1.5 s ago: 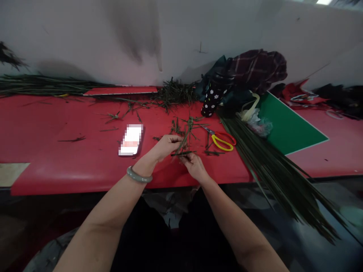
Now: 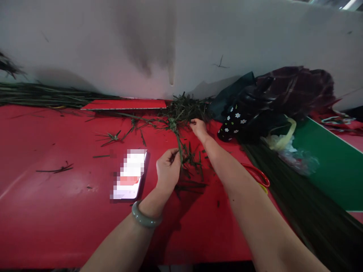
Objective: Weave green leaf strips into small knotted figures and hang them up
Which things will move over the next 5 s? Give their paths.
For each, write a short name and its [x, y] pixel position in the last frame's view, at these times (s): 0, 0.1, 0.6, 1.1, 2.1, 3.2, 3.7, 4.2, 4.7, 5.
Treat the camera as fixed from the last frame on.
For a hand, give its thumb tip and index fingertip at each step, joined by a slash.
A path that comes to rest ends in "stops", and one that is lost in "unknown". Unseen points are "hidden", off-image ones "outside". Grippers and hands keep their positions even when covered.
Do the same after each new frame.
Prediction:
woven green leaf figure with long stem: [178, 138] [177, 139] [183, 136] [177, 152] [174, 147] [175, 146] [170, 150] [168, 148] [168, 147] [174, 151]
small knotted green leaf figure: hidden hidden hidden [206, 149] [198, 155] [214, 146] [218, 147] [209, 148] [188, 157] [190, 160]
left hand: [180, 153]/[182, 151] [179, 152]/[181, 151] [185, 155]/[187, 152] [183, 166]/[183, 162] [178, 159]/[179, 158] [182, 162]/[182, 159] [183, 161]/[182, 162] [182, 161]/[183, 160] [183, 160]/[182, 161] [189, 165]/[186, 165]
right hand: [190, 124]/[189, 122] [191, 126]/[189, 123] [204, 142]/[201, 140] [213, 163]/[209, 158] [206, 153]/[206, 149] [222, 144]/[219, 143] [220, 147]/[219, 146] [215, 146]/[215, 141] [186, 170]/[184, 167] [188, 169]/[190, 170]

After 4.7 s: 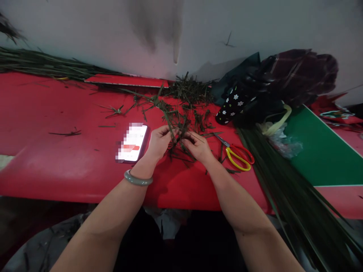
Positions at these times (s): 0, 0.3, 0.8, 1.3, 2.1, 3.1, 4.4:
woven green leaf figure with long stem: [167, 117] [172, 121] [154, 112] [166, 119] [170, 119] [167, 113] [165, 111]
small knotted green leaf figure: [184, 130] [185, 131] [186, 133] [180, 132] [179, 121] hidden hidden
pile of knotted green leaf pieces: [190, 91] [190, 91] [190, 91] [190, 91] [190, 91] [185, 89] [185, 109]
left hand: [179, 129]/[178, 132] [183, 133]/[181, 135] [171, 125]/[169, 129] [175, 128]/[173, 132] [182, 137]/[185, 136] [171, 132]/[174, 131] [169, 130]/[172, 129]
right hand: [181, 140]/[180, 139] [183, 139]/[184, 141] [197, 129]/[199, 129] [182, 143]/[176, 143] [183, 141]/[180, 143] [177, 100]/[175, 90] [197, 110]/[197, 105]

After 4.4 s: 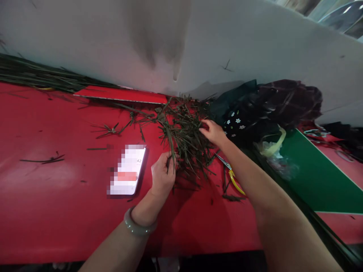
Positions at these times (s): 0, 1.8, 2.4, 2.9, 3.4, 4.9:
woven green leaf figure with long stem: [169, 136] [174, 137] [170, 137] [166, 135] [164, 132] [177, 144]
pile of knotted green leaf pieces: [189, 132] [187, 131] [192, 138] [193, 142] stops
left hand: [174, 158]/[176, 156] [176, 161]/[180, 160] [173, 158]/[174, 155] [171, 155]/[171, 153] [170, 155]/[171, 153] [189, 165]/[191, 164]
right hand: [199, 131]/[199, 125] [197, 115]/[201, 109] [210, 130]/[209, 129] [227, 138]/[229, 128] [203, 136]/[201, 135] [198, 150]/[191, 147]

